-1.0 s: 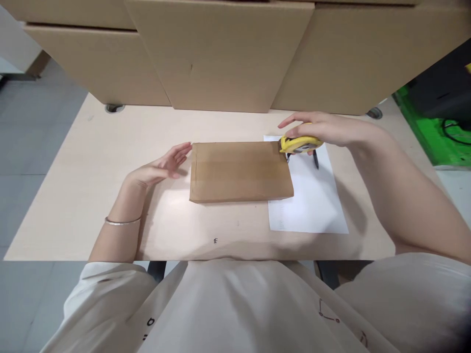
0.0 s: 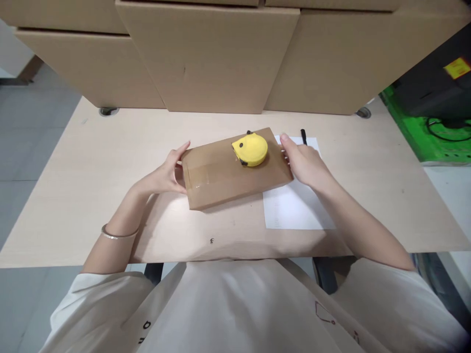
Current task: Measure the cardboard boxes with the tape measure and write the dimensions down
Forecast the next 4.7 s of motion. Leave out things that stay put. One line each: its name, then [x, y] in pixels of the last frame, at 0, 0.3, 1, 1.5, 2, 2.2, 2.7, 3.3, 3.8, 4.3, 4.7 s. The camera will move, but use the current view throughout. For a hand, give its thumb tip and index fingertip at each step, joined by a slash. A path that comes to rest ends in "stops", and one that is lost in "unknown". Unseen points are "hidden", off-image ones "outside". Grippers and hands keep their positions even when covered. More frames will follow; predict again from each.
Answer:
black pen: [304, 138] [304, 138] [307, 147] [307, 145] [312, 153] stops
left hand: [195, 195]/[194, 142] [226, 217]/[210, 172] [262, 234]/[271, 206] [268, 229]/[278, 223] [262, 230]/[264, 229] [264, 231]/[265, 227] [265, 229]/[267, 223] stops
right hand: [279, 132]/[275, 163] [242, 102]/[243, 132] [300, 149]/[315, 154] [273, 156]/[288, 152] [274, 162]/[287, 158] [276, 162]/[289, 162] [277, 164]/[288, 162] [273, 164]/[288, 163] stops

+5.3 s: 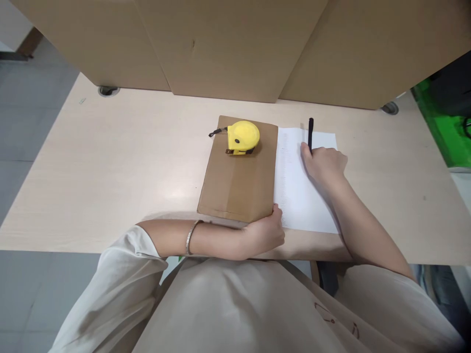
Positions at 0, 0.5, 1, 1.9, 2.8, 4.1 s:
small brown cardboard box: [240, 170] [240, 170] [240, 170] [242, 171] [260, 173] [258, 174]
yellow tape measure: [243, 136] [243, 136] [247, 141] [301, 163] [289, 170] [317, 89]
black pen: [311, 137] [309, 142] [308, 149] stops
left hand: [268, 228]/[270, 222] [297, 248]/[294, 238] [197, 175]/[203, 183] [210, 152]/[213, 147] [255, 151]/[250, 109] [241, 84]/[246, 100]
right hand: [295, 146]/[316, 160] [275, 150]/[277, 123] [247, 158]/[233, 128] [308, 159]/[289, 151] [285, 172]/[274, 161] [284, 70]/[287, 97]

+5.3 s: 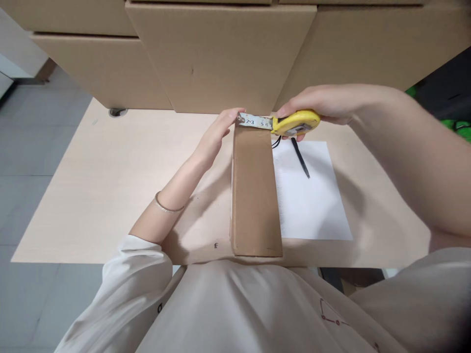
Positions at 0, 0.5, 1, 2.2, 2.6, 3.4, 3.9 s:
small brown cardboard box: [255, 184] [220, 184] [247, 191] [245, 196] stops
yellow tape measure: [297, 124] [291, 152] [299, 159] [257, 149] [258, 149] [263, 149] [298, 151]
left hand: [238, 112]/[244, 113] [206, 143]/[208, 125] [222, 168]/[223, 148] [213, 144]/[223, 145] [219, 148]/[223, 147] stops
right hand: [270, 117]/[273, 132] [278, 139]/[276, 152] [280, 145]/[282, 160] [230, 150]/[244, 149] [233, 148]/[246, 150] [243, 146]/[253, 154] [278, 145]/[284, 156]

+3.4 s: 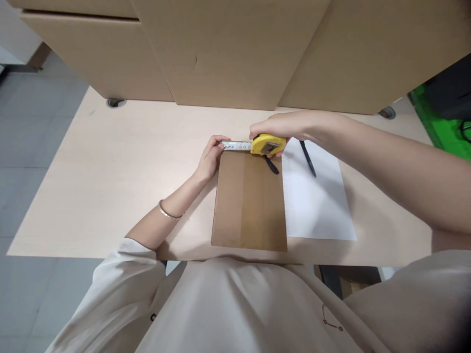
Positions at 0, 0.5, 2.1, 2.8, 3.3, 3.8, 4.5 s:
small brown cardboard box: [249, 193] [249, 194] [230, 164] [245, 172] stops
yellow tape measure: [268, 145] [304, 148] [322, 163] [321, 184] [277, 142] [298, 143] [314, 151]
left hand: [223, 144]/[227, 142] [225, 144]/[228, 142] [154, 147]/[185, 146] [199, 138]/[209, 143] [195, 135]/[209, 143] [202, 141]/[207, 145] [201, 142]/[206, 145]
right hand: [247, 141]/[257, 149] [283, 141]/[289, 152] [305, 144]/[302, 158] [292, 177]/[305, 188] [249, 141]/[260, 144] [275, 138]/[283, 149] [287, 147]/[296, 156]

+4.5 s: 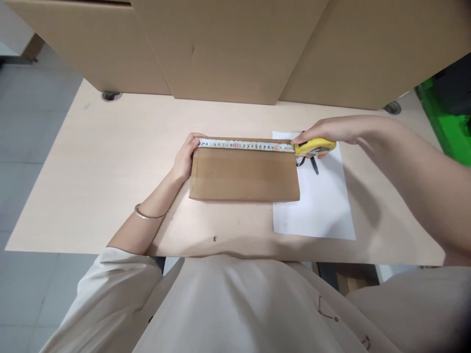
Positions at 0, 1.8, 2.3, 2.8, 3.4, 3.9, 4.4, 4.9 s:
yellow tape measure: [315, 147] [258, 116] [243, 143] [250, 145] stops
black pen: [314, 164] [314, 164] [314, 164] [322, 164] [329, 164] stops
left hand: [198, 137]/[204, 141] [240, 219]/[218, 174] [241, 220]/[219, 182] [278, 249]/[292, 246] [285, 255]/[291, 232] stops
right hand: [287, 143]/[296, 153] [241, 106]/[253, 119] [230, 149]/[232, 125] unknown

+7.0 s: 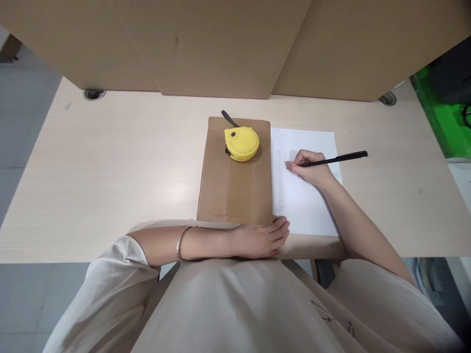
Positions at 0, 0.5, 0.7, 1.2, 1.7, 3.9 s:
small brown cardboard box: [236, 170] [236, 170] [236, 170] [236, 170] [236, 170] [225, 166]
yellow tape measure: [242, 143] [242, 143] [242, 143] [242, 143] [242, 143] [268, 153]
black pen: [327, 161] [329, 157] [324, 160] [329, 157] [300, 142] [287, 146]
left hand: [282, 253]/[287, 230] [283, 253]/[287, 230] [282, 253]/[287, 230] [282, 253]/[287, 230] [282, 251]/[287, 230] [222, 149]/[216, 113]
right hand: [283, 166]/[299, 169] [282, 164]/[300, 168] [281, 166]/[296, 170] [288, 166]/[300, 168] [295, 157]/[302, 168] [264, 154]/[258, 151]

